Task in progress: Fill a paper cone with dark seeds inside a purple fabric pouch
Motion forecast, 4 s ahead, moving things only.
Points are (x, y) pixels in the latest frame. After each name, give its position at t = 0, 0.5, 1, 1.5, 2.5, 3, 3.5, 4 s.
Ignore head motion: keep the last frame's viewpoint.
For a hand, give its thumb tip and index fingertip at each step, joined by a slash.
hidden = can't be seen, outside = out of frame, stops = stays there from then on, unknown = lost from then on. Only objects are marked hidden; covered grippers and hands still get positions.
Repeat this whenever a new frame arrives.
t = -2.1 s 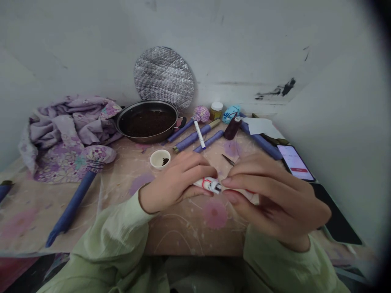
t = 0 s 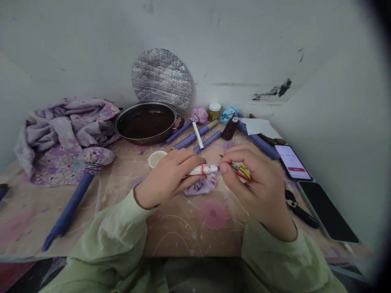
white paper cone: (203, 170) (202, 172) (200, 167) (181, 136) (192, 150) (196, 154) (200, 161) (203, 163)
red and yellow scissors: (241, 171) (241, 171) (241, 171) (241, 171) (252, 186) (238, 216) (218, 209) (218, 210)
left hand: (207, 178)/(204, 168) (207, 180)/(210, 174) (202, 177)/(201, 176) (186, 144)/(187, 147) (193, 156)/(197, 151) (192, 161)/(198, 157) (199, 168)/(201, 163) (201, 169)/(205, 163)
right hand: (223, 164)/(220, 169) (214, 162)/(211, 167) (210, 163)/(208, 162) (234, 160)/(232, 163) (244, 186)/(244, 180) (227, 209)/(229, 197) (216, 207)/(217, 204) (214, 204)/(216, 203)

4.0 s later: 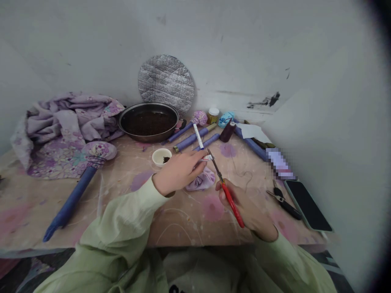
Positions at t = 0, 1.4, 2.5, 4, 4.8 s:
white paper cone: (207, 158) (221, 157) (170, 147) (162, 157) (144, 149)
red and yellow scissors: (225, 190) hidden (243, 175) stops
left hand: (207, 162)/(209, 158) (225, 159)/(222, 164) (175, 153)/(178, 148) (167, 162)/(171, 159) (149, 152)/(155, 146)

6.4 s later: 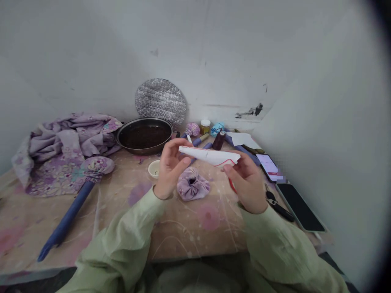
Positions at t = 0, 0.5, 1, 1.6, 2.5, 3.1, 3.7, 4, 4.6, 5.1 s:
white paper cone: (211, 157) (194, 169) (197, 175) (197, 169) (191, 175) (197, 179) (194, 174) (195, 175) (197, 172) (202, 179)
left hand: (191, 162)/(188, 142) (200, 177)/(200, 165) (201, 177)/(202, 168) (199, 174)/(202, 164) (202, 184)/(201, 170) (205, 183)/(206, 172) (202, 181)/(204, 170) (203, 183)/(203, 177) (203, 181)/(202, 174) (210, 191)/(213, 169)
right hand: (223, 166)/(226, 154) (218, 181)/(217, 161) (195, 185)/(196, 177) (193, 181)/(196, 176) (199, 200)/(197, 183) (184, 192)/(194, 188) (199, 175)/(199, 181) (200, 172)/(197, 179) (210, 166)/(208, 171) (214, 170)/(208, 171)

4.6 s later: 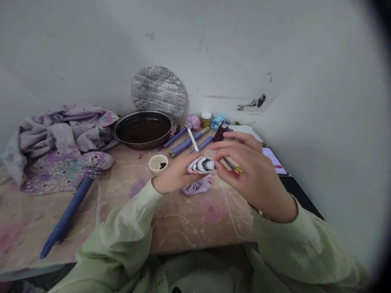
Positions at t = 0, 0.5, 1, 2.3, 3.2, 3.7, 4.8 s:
white paper cone: (201, 166) (207, 173) (197, 156) (177, 152) (172, 141) (169, 141) (168, 142)
purple fabric pouch: (198, 184) (198, 184) (198, 184) (187, 182) (196, 165) stops
left hand: (208, 176)/(206, 168) (217, 186)/(218, 163) (203, 160)/(205, 156) (183, 154)/(184, 151) (178, 142)/(180, 140) (175, 143)/(179, 140) (174, 144)/(179, 139)
right hand: (216, 160)/(214, 165) (221, 164)/(214, 165) (213, 152)/(207, 151) (196, 175)/(193, 177) (206, 165)/(204, 163) (182, 189)/(183, 191) (185, 167)/(184, 169)

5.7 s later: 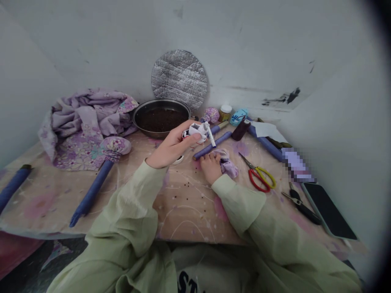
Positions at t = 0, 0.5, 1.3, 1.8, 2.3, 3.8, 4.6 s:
white paper cone: (196, 133) (192, 129) (187, 127) stops
left hand: (202, 135)/(206, 130) (199, 132)/(202, 127) (195, 130)/(198, 127) stops
right hand: (204, 161)/(201, 163) (184, 150)/(180, 150) (204, 160)/(203, 164) (203, 161)/(202, 165) (197, 164)/(197, 164) (196, 171)/(194, 173) (176, 156)/(173, 152)

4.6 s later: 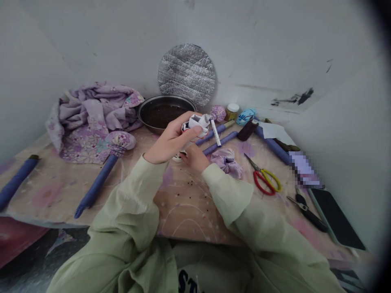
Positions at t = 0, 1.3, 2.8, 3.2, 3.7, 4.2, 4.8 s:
white paper cone: (197, 125) (201, 128) (204, 133) (206, 134) (200, 127) (189, 120) (191, 122)
left hand: (204, 128)/(209, 123) (208, 132)/(212, 127) (212, 137)/(215, 131) (214, 138)/(218, 132) (207, 132)/(212, 127) (195, 123)/(201, 118) (197, 126)/(203, 122)
right hand: (180, 154)/(177, 149) (190, 181)/(190, 181) (202, 202)/(201, 205) (206, 205)/(205, 208) (206, 193)/(206, 196) (178, 153)/(179, 154) (176, 196)/(177, 196)

